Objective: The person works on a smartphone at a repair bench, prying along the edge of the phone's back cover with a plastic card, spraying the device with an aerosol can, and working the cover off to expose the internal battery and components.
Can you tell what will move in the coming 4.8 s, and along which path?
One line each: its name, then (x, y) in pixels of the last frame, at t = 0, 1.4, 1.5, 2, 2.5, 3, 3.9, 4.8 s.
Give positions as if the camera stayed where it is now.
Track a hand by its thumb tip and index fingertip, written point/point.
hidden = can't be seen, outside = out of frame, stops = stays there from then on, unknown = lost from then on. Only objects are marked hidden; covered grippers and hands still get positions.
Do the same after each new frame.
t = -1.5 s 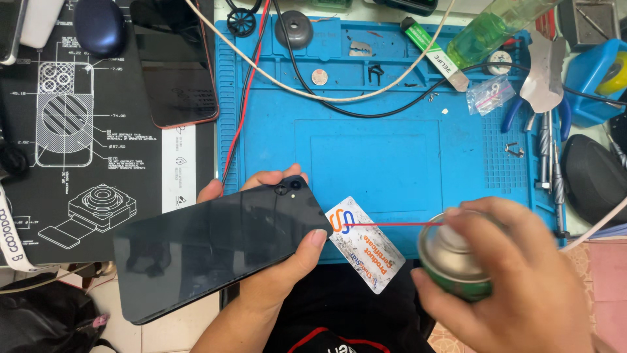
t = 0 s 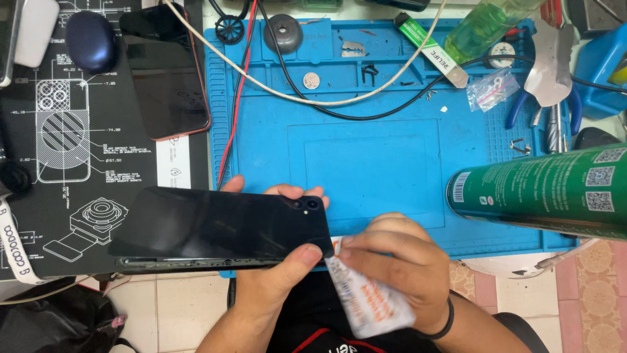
black smartphone: (221, 235) (229, 226) (228, 228) (236, 221) (235, 215) stops
dark phone back cover: (221, 225) (233, 205) (234, 204) (241, 189) (250, 177) (262, 167) (274, 146) (279, 141)
white printed plastic card: (370, 297) (362, 270) (366, 269) (377, 248) (369, 248) (374, 232) (395, 211) (402, 195)
left hand: (317, 249)/(245, 175) (324, 239)/(258, 171) (324, 239)/(259, 170) (323, 236)/(259, 166) (309, 236)/(256, 166) (311, 238)/(251, 166) (315, 244)/(256, 172) (315, 250)/(262, 174)
right hand: (340, 281)/(343, 250) (343, 258)/(347, 229) (341, 258)/(349, 228) (341, 236)/(343, 214) (337, 222)/(344, 211) (344, 217)/(349, 209) (359, 206)/(360, 197) (369, 200)/(363, 193)

